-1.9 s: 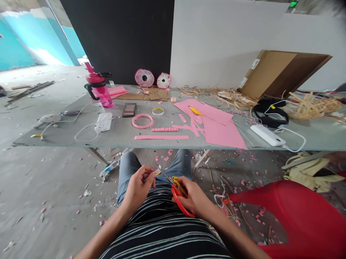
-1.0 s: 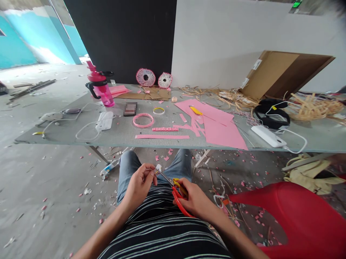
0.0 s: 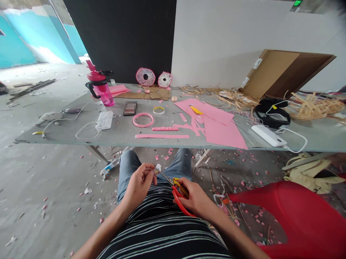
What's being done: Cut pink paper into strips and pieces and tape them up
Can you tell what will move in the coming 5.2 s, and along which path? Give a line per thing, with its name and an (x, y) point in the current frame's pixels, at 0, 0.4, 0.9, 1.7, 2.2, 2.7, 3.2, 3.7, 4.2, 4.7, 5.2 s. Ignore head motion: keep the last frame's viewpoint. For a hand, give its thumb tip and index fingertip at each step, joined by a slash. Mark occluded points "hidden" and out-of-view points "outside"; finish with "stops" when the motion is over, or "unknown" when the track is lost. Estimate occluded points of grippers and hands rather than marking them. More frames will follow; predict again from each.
red and yellow scissors: (176, 188) (177, 188) (179, 181) (181, 181) (182, 183) (180, 183) (180, 183) (180, 182) (181, 182) (182, 181) (180, 184)
white tape roll with yellow core: (153, 173) (151, 172) (153, 174) (150, 173) (152, 174) (151, 175) (151, 175) (152, 175) (152, 175) (151, 175) (146, 176)
left hand: (155, 171)/(155, 171) (154, 169)/(153, 169) (159, 171)/(158, 168) (153, 170)/(153, 161) (152, 170)/(153, 161) (156, 174)/(156, 162) (156, 175)/(157, 163) (156, 175)/(158, 163) (156, 176)/(157, 163) (154, 178)/(155, 161) (147, 164)/(157, 175)
right hand: (174, 200)/(174, 188) (174, 197)/(176, 186) (172, 185)/(175, 179) (178, 191)/(182, 183) (181, 193)/(181, 181) (179, 192)/(181, 184) (181, 191)/(181, 185) (181, 191)/(182, 184) (182, 190)/(182, 183) (183, 189)/(183, 182) (185, 192)/(182, 183)

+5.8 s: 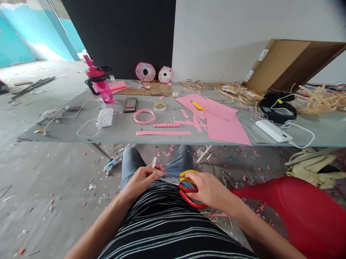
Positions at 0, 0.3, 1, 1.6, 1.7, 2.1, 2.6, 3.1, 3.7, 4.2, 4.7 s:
red and yellow scissors: (181, 183) (182, 187) (173, 161) (174, 164) (174, 164) (176, 162) (177, 162) (179, 185) stops
white tape roll with yellow core: hidden hidden (160, 180) (161, 180) (161, 180) (158, 182) (157, 181) (153, 176) stops
left hand: (163, 171)/(167, 177) (158, 164)/(162, 172) (163, 183)/(169, 168) (156, 175)/(157, 156) (156, 175)/(158, 157) (156, 176)/(157, 157) (158, 170)/(153, 157) (153, 165)/(145, 153) stops
right hand: (185, 192)/(181, 181) (189, 195)/(185, 186) (165, 170)/(170, 166) (165, 175)/(171, 170) (165, 176)/(171, 171) (167, 172)/(173, 168) (170, 173)/(174, 168) (175, 197)/(177, 186) (173, 197)/(176, 187) (173, 195)/(176, 188) (173, 194)/(181, 188)

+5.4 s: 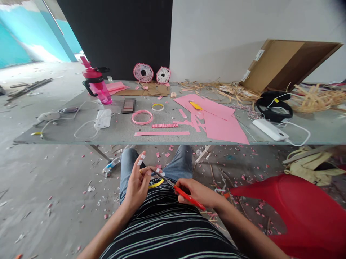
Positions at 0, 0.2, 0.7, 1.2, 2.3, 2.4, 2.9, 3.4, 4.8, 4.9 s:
red and yellow scissors: (177, 188) (177, 186) (179, 181) (185, 180) (174, 164) (173, 163) (164, 167) (169, 165) (178, 181) (178, 181)
white tape roll with yellow core: (155, 181) (155, 183) (157, 177) hidden (154, 175) (155, 177) (157, 178) (157, 173) (159, 185) (159, 185)
right hand: (173, 204)/(178, 196) (182, 191)/(178, 199) (191, 177)/(178, 200) (181, 190)/(186, 185) (163, 174)/(168, 166) (164, 173)/(167, 164) (160, 176)/(160, 165) (165, 173)/(165, 162) (172, 192)/(178, 183) (172, 192)/(179, 183)

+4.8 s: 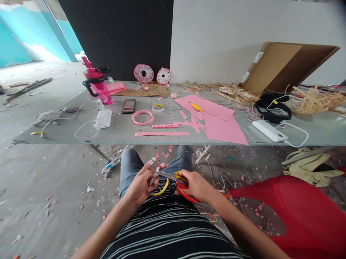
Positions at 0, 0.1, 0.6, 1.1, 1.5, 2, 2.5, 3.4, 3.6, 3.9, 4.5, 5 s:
white tape roll with yellow core: (159, 185) (159, 185) (158, 177) (157, 176) (157, 176) (160, 181) (160, 182) (156, 173) (154, 173) (155, 172) (155, 173) (155, 178)
left hand: (159, 171)/(158, 157) (159, 170)/(158, 157) (159, 172)/(154, 155) (159, 172)/(153, 153) (159, 173)/(153, 154) (160, 175)/(154, 153) (159, 174)/(152, 151) (151, 168)/(147, 152) (151, 167)/(145, 150) (152, 167)/(146, 151) (152, 168)/(148, 151) (153, 168)/(148, 154)
right hand: (172, 192)/(178, 183) (172, 192)/(179, 183) (176, 189)/(183, 181) (177, 188)/(183, 181) (177, 190)/(183, 182) (181, 195)/(184, 193) (188, 177)/(185, 204) (171, 197)/(176, 186) (171, 195)/(179, 185) (172, 194)/(177, 183) (172, 192)/(179, 185) (173, 195)/(182, 190)

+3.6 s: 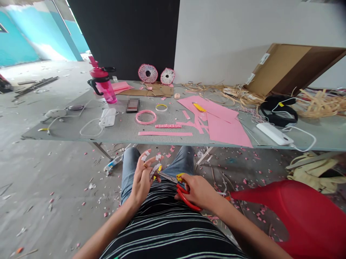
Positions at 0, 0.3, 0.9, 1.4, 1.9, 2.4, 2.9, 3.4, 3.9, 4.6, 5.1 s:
red and yellow scissors: (178, 183) (178, 183) (178, 183) (181, 184) (182, 185) (180, 185) (175, 165) (180, 165) (180, 164) (178, 168) (178, 167)
white tape roll with yellow core: (157, 172) (158, 171) (158, 172) (157, 177) (158, 177) (158, 177) (160, 181) (162, 175) (163, 170) (159, 170) (160, 168)
left hand: (155, 166)/(148, 149) (155, 166)/(150, 150) (156, 167)/(151, 150) (156, 167)/(151, 153) (155, 166)/(152, 153) (156, 163)/(150, 149) (151, 163)/(145, 149) (153, 165)/(146, 149) (156, 168)/(149, 150) (157, 171)/(154, 157) (158, 172)/(159, 159)
right hand: (173, 195)/(181, 185) (174, 194)/(179, 183) (174, 192)/(181, 185) (175, 194)/(185, 190) (177, 196)/(187, 193) (176, 199)/(186, 194) (166, 172)/(171, 167) (168, 174)/(175, 170) (171, 167)/(177, 166) (168, 172)/(172, 169) (170, 169)/(174, 168)

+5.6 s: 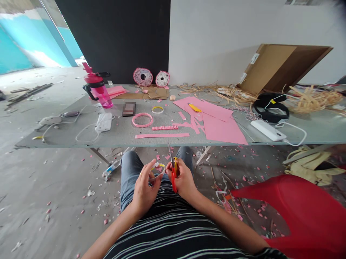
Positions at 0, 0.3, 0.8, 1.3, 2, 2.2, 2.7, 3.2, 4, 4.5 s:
red and yellow scissors: (174, 168) (170, 166) (164, 166) (183, 176) (180, 180) (180, 180) (181, 180) (188, 176) (210, 168) (207, 168)
white tape roll with yellow core: (158, 171) (157, 173) (163, 179) (157, 178) (158, 180) (158, 180) (159, 180) (155, 176) (163, 133) hidden
left hand: (158, 174)/(156, 160) (159, 174)/(156, 160) (163, 172)/(161, 174) (157, 167)/(156, 169) (161, 169)/(158, 170) (162, 169)/(158, 171) (161, 169)/(158, 170) (154, 166)/(151, 168) (173, 137)/(175, 138) (175, 136)/(177, 135)
right hand: (166, 170)/(169, 168) (166, 172)/(167, 167) (164, 171)/(164, 167) (178, 183)/(185, 177) (174, 190)/(180, 185) (175, 190)/(182, 186) (176, 189)/(185, 185) (183, 182)/(191, 181) (200, 171)/(208, 172) (199, 170)/(205, 171)

